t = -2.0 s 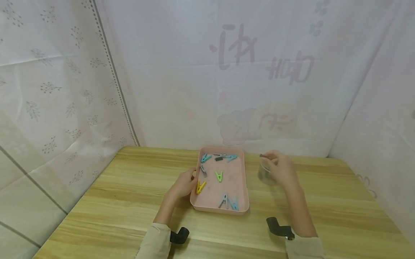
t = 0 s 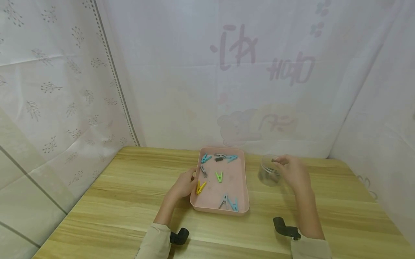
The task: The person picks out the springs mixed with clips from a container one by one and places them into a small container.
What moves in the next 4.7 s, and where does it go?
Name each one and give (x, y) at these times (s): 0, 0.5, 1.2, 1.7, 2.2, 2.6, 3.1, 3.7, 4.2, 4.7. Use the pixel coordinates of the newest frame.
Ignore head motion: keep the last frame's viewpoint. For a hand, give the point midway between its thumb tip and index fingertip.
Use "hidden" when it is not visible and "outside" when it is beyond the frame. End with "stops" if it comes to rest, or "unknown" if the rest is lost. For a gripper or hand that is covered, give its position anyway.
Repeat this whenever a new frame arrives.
right hand: (283, 163) (282, 165) (282, 163) (282, 162) (281, 162) (279, 161) (275, 161) (269, 162) (262, 163) (259, 162)

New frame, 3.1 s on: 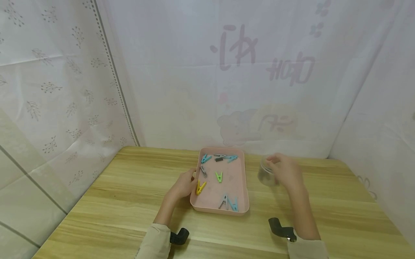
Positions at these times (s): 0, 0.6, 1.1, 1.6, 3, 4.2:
right hand: (275, 161) (269, 162) (262, 163) (259, 162) (249, 157) (236, 153)

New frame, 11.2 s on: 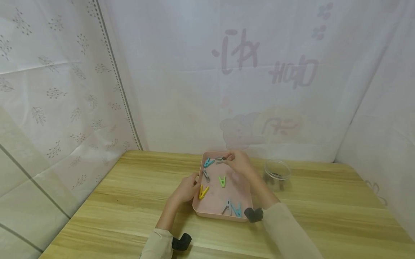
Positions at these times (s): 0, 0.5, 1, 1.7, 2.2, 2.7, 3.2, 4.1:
small dark metal spring: (224, 158) (226, 160) (228, 161) (232, 162) (236, 163) (239, 164) (242, 165) (247, 166)
right hand: (232, 160) (233, 162) (235, 163) (238, 164) (242, 165) (246, 166) (249, 166) (255, 168)

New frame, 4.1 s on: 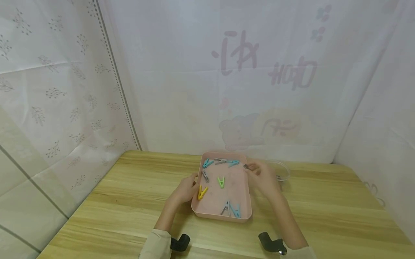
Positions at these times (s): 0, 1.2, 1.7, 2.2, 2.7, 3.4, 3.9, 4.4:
small dark metal spring: (246, 166) (256, 163) (261, 163) (265, 163) (270, 163) (275, 164) stops
right hand: (254, 168) (264, 165) (268, 166) (273, 165) (276, 165) (283, 166) (285, 169) (285, 170)

